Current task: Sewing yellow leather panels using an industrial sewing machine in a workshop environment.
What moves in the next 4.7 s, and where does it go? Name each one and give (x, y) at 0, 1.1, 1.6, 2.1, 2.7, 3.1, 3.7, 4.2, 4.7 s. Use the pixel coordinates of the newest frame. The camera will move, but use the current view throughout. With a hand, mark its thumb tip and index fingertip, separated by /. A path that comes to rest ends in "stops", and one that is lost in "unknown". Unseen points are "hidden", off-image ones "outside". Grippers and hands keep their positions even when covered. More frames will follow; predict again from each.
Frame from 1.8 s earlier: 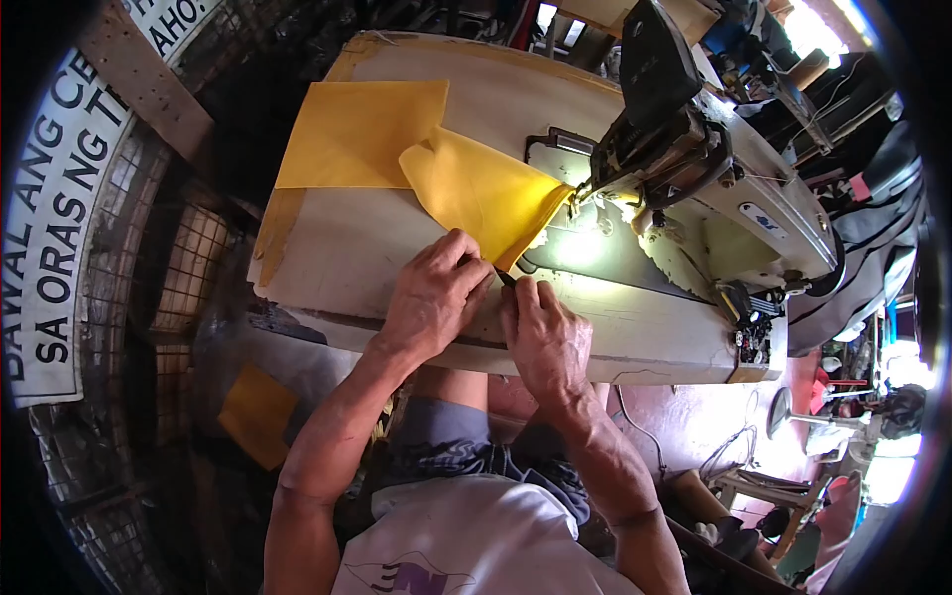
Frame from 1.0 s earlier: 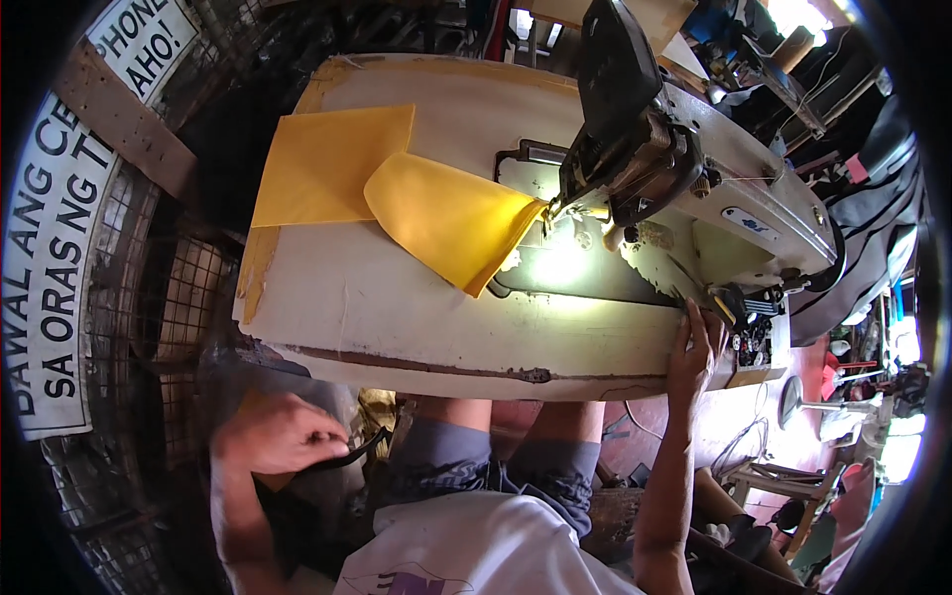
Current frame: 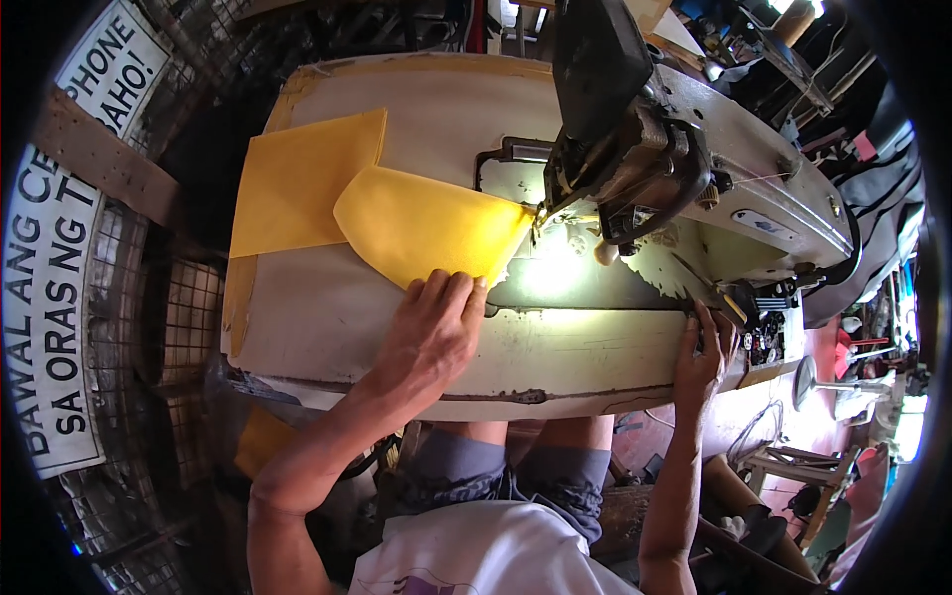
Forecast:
yellow leather panel: (431, 228) (459, 169) stops
yellow leather panel: (300, 183) (309, 172) (304, 172) (294, 181) (304, 174) (307, 161) stops
left hand: (461, 320)/(480, 279) (319, 151)/(311, 134) (297, 128)/(293, 116) (277, 145)/(278, 138) (302, 130)/(300, 118) stops
right hand: (693, 324)/(700, 302) (697, 324)/(705, 307) (698, 323)/(705, 305) (658, 332)/(670, 306) (542, 333)/(545, 312) stops

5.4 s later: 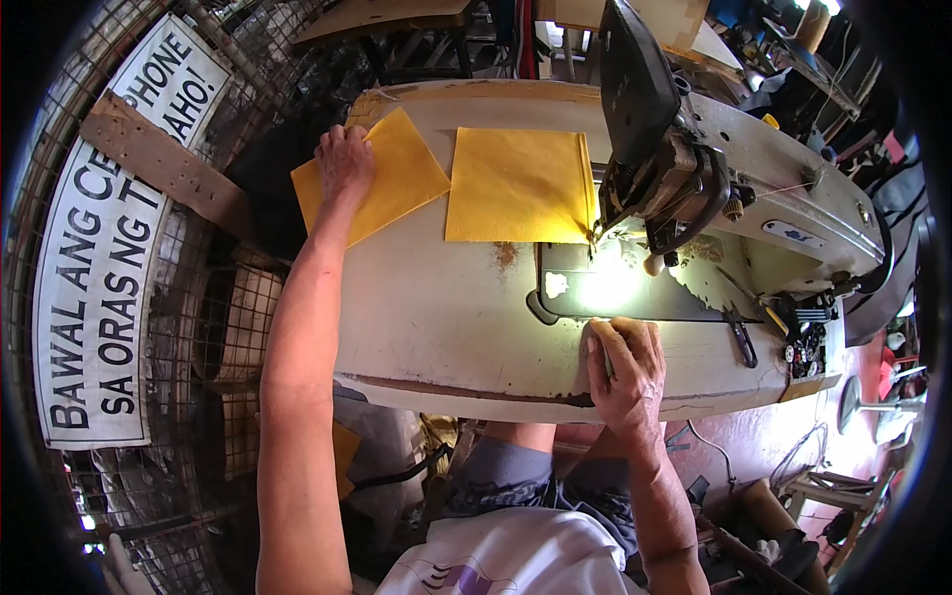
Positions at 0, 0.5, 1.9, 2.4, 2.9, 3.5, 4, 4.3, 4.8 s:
yellow leather panel: (373, 176) (367, 182) (523, 354) (528, 349) (540, 356) (563, 386) (581, 389) stops
left hand: (369, 143)/(364, 134) (367, 137)/(366, 131) (591, 333)/(616, 300) (593, 342)/(604, 325) (597, 325)/(596, 315) (582, 358)/(595, 350) (565, 397)/(569, 388) (549, 405)/(556, 396) (560, 408)/(557, 394)
right hand: (598, 343)/(601, 325) (596, 340)/(596, 323) (621, 336)/(625, 315) (611, 381)/(621, 354) (580, 400)/(603, 366) (580, 401)/(609, 365) (578, 448)/(600, 414) (570, 472)/(588, 435) (567, 467)/(579, 431)

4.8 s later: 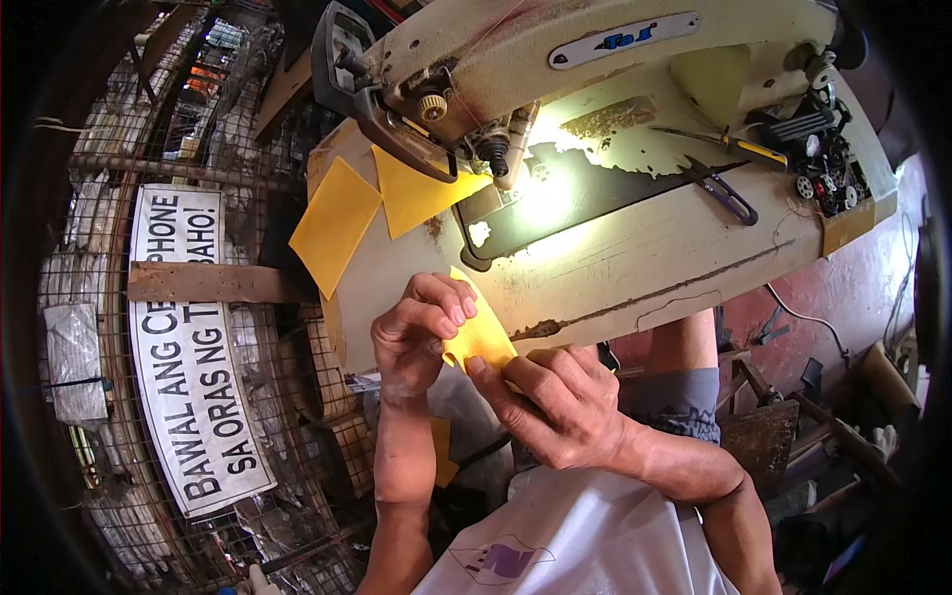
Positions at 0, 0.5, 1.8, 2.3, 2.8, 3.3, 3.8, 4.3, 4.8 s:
yellow leather panel: (479, 335) (486, 342) (544, 299) (555, 298) (560, 289) (557, 288) (559, 286) (556, 286) (551, 288)
left hand: (453, 351)/(455, 338) (470, 328)/(467, 318) (537, 238)/(528, 227) (548, 228)/(540, 210) (532, 220)/(531, 207) (518, 222)/(519, 217) (520, 214)/(517, 208) (514, 209)/(508, 202) (513, 206)/(508, 198)
right hand: (516, 404)/(476, 369) (525, 382)/(498, 340) (601, 215)/(595, 200) (570, 229)/(572, 218) (553, 221)/(559, 215) (560, 223)/(555, 211) (567, 224)/(564, 209) (577, 218)/(578, 206) (577, 216)/(578, 202)

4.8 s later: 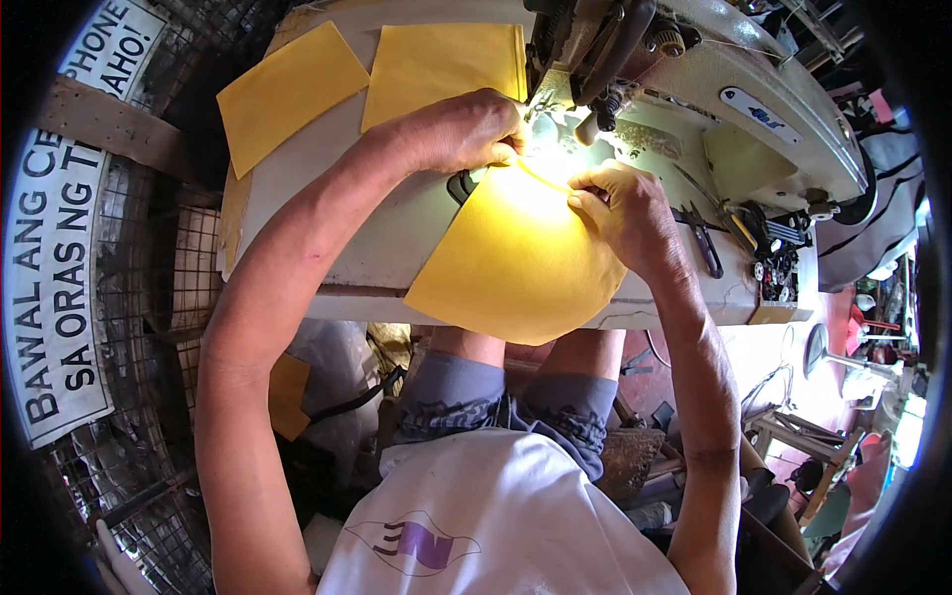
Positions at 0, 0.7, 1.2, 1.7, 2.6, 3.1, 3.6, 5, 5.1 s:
yellow leather panel: (515, 256) (507, 257) (485, 262) (431, 253) (434, 214) (435, 210) (436, 197) (440, 175) (441, 177)
left hand: (513, 158)/(507, 149) (510, 173)/(517, 164) (505, 196)/(513, 175) (505, 240)/(517, 203) (510, 195)/(527, 161) (498, 191)/(520, 155) (504, 191)/(523, 155) (510, 222)/(524, 201) (510, 221)/(526, 201)
right hand: (577, 199)/(581, 187) (581, 234)/(568, 194) (554, 251)/(553, 224) (518, 297)/(522, 275) (524, 251)/(525, 227) (520, 241)/(521, 211) (522, 220)/(520, 199) (514, 266)/(523, 257) (517, 271)/(525, 258)

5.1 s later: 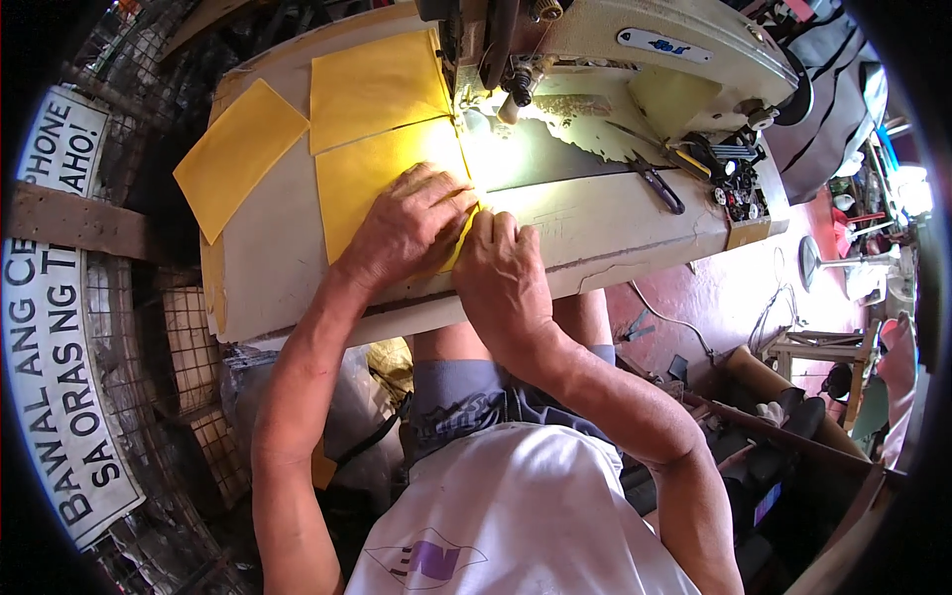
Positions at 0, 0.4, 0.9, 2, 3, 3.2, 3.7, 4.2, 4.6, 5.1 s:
yellow leather panel: (379, 88) (379, 88) (379, 88) (379, 88) (379, 88) (379, 88) (379, 88) (379, 88) (379, 88) (320, 32)
yellow leather panel: (391, 195) (398, 199) (399, 200) (396, 204) (385, 154) (381, 138) (375, 101) stops
dark thread snips: (659, 184) (659, 184) (659, 184) (659, 184) (659, 184) (659, 184) (659, 184) (659, 184) (668, 192) (498, 50)
left hand: (464, 218)/(474, 195) (463, 224)/(475, 202) (460, 250)/(480, 228) (450, 261)/(480, 248) (447, 223)/(466, 201) (437, 209)/(458, 185) (423, 164)/(442, 142) (428, 153)/(444, 129) (417, 89)/(430, 59) (414, 44)/(407, 33)
right hand: (485, 263)/(490, 249) (499, 278)/(499, 232) (517, 279)/(500, 246) (508, 305)/(499, 260) (492, 272)/(488, 216) (484, 252)/(483, 197) (468, 211)/(479, 171) (551, 220)/(553, 189) (670, 206)/(675, 181) (552, 84)/(534, 63)

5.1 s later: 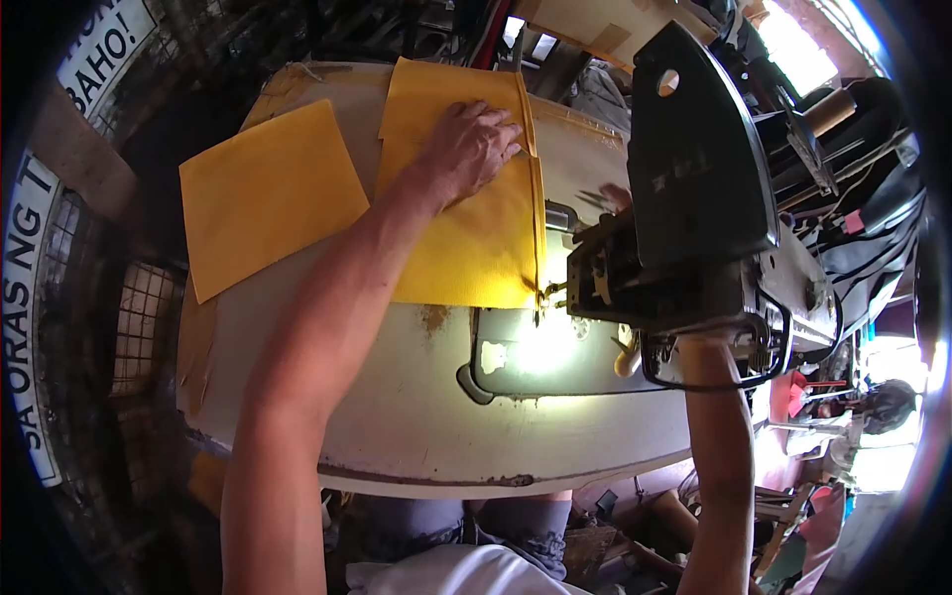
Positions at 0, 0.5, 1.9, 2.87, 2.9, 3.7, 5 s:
yellow leather panel: (455, 104) (477, 96) (585, 550) (571, 464) (572, 465) (576, 555) outside
dark thread snips: (598, 201) (563, 155) (684, 430) stops
left hand: (518, 148)/(514, 127) (533, 148)/(530, 130) (460, 398)/(483, 378) (486, 304)/(479, 315) (485, 306)/(480, 315) (440, 278)/(452, 267) (277, 227)/(276, 218)
right hand: (629, 258)/(623, 230) (564, 166)/(570, 152) (607, 415)/(597, 397) (616, 349)/(601, 351) (615, 351)/(602, 354) (542, 555)/(556, 547) (618, 426)/(624, 409)

